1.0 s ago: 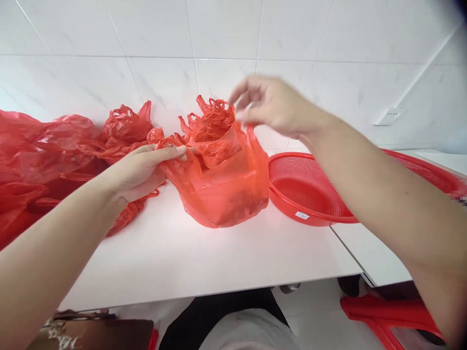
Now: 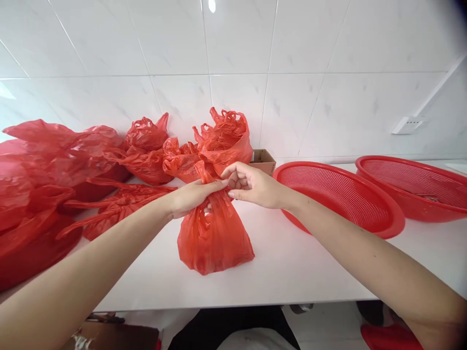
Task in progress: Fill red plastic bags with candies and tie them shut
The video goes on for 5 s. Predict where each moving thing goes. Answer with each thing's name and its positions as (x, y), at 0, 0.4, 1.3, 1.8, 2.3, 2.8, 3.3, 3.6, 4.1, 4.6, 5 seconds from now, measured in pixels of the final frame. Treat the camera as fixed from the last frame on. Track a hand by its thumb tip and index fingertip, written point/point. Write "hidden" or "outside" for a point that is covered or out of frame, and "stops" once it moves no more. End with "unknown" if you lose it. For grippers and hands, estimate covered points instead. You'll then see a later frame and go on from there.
red plastic bag: (214, 233) (213, 230) (218, 245) (219, 240) (224, 240) (226, 234) (233, 226) (233, 226) (235, 228) (234, 225) (230, 222)
left hand: (232, 181)/(226, 196) (228, 187)/(222, 205) (210, 212)/(220, 210) (195, 214)/(200, 215) (206, 217)/(202, 228) (216, 204)/(213, 216) (220, 210)/(222, 210) (220, 209)/(221, 211) (225, 206)/(226, 207) (224, 205)/(222, 209) unknown
right hand: (230, 195)/(225, 182) (235, 207)/(230, 193) (237, 207)/(241, 215) (245, 205)/(246, 211) (243, 208)/(241, 211) (236, 208)/(236, 209) (243, 204)/(242, 204) (234, 206)/(242, 203) (235, 212)/(241, 205) (238, 207)/(248, 208) (247, 196)/(255, 205)

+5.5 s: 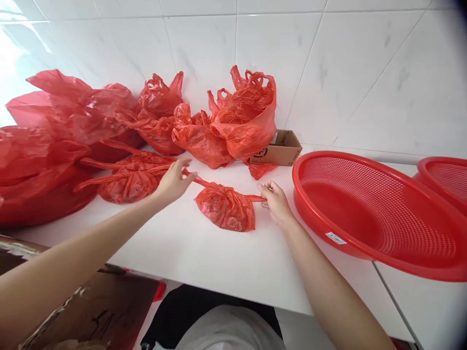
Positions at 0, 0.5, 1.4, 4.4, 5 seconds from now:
red plastic bag: (226, 208) (191, 211) (128, 191) (113, 185) (113, 185)
red plastic basket: (447, 185) hidden hidden (338, 198) (396, 205)
left hand: (200, 175)/(200, 172) (183, 198)/(187, 200) (140, 182)/(142, 175) (172, 207)/(184, 202) (195, 188)/(205, 187)
right hand: (257, 185)/(269, 192) (270, 181)/(274, 185) (253, 191)/(257, 195) (361, 240)/(336, 229) (264, 133)/(259, 131)

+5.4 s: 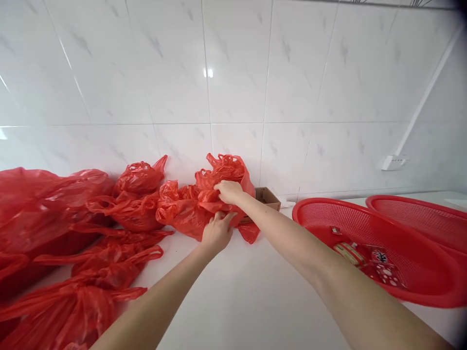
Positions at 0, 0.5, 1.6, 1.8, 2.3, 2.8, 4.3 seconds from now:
red plastic bag: (221, 197) (245, 173) (265, 252) (271, 249) (272, 257) (256, 263) (293, 345)
left hand: (229, 227)/(235, 213) (235, 216)/(236, 221) (227, 175)/(224, 173) (234, 187)/(231, 180) (260, 260)/(250, 242) (225, 239)/(226, 241) (234, 310)/(239, 283)
right hand: (220, 194)/(215, 191) (255, 158)/(259, 163) (279, 249)/(276, 255) (283, 246)/(279, 252) (286, 250)/(284, 266) (279, 256)/(277, 268) (362, 270)/(349, 263)

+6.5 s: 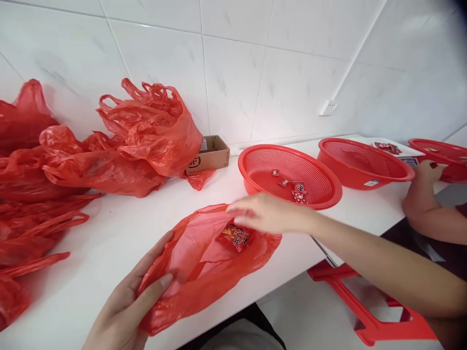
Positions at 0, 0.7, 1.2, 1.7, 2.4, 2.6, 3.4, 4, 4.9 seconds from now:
red plastic bag: (208, 262) (210, 263) (211, 264) (205, 264) (197, 263) (201, 261) (200, 263) (201, 255) (194, 260)
red candy packet with pale dots: (300, 197) (287, 187) (277, 179) (248, 212) (207, 258) stops
red candy packet with black lettering: (299, 187) (299, 187) (299, 187) (299, 187) (299, 187) (292, 186) (271, 185) (244, 196) (190, 257)

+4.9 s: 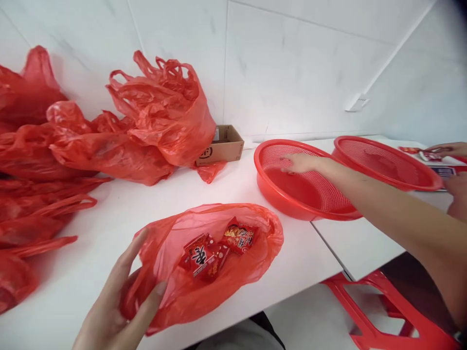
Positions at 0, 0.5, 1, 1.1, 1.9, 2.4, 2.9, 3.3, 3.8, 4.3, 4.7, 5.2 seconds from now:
red plastic bag: (206, 262) (207, 260) (208, 258) (207, 262) (209, 261) (207, 265) (208, 229) (195, 212) (217, 220) (186, 236) (192, 228) (188, 236)
red plastic basket: (308, 180) (308, 180) (308, 180) (308, 180) (311, 184) (350, 216) stops
small wrapped candy: (285, 169) (276, 175) (258, 187) (230, 251) hidden hidden hidden hidden hidden hidden hidden hidden
right hand: (282, 170)/(280, 159) (281, 203)/(273, 203) (253, 193)/(237, 186) (244, 220)/(225, 202) (306, 218)/(286, 201) (268, 247)/(252, 223) (291, 170)/(284, 167) (272, 160)/(252, 154) (273, 156)/(265, 158) (224, 199)/(235, 199) (257, 192)/(252, 185) (256, 124)/(257, 112)

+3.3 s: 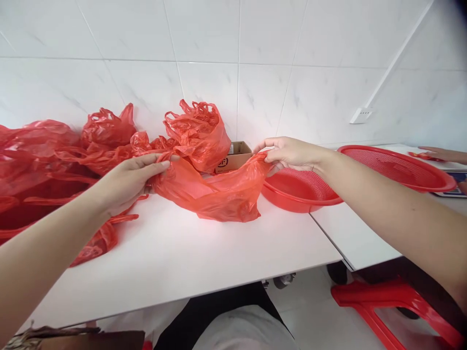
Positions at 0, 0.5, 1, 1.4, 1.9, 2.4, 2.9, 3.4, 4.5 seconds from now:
red plastic bag: (217, 190) (230, 197) (212, 204) (215, 204) (214, 199) (211, 191) (199, 224) (207, 212) (215, 227)
left hand: (171, 158)/(177, 159) (190, 171)/(194, 177) (184, 166)/(187, 172) (177, 174)/(183, 164) (157, 158)/(164, 162) (204, 152)/(206, 134) (207, 160)/(205, 177) (194, 186)/(206, 188) (198, 206)/(199, 207)
right hand: (266, 159)/(253, 156) (270, 158)/(264, 160) (235, 188)/(244, 190) (261, 187)/(258, 182) (254, 137)/(254, 131) (222, 122)/(219, 118) (210, 170)/(209, 159) (207, 174)/(197, 175) (225, 196)/(227, 199)

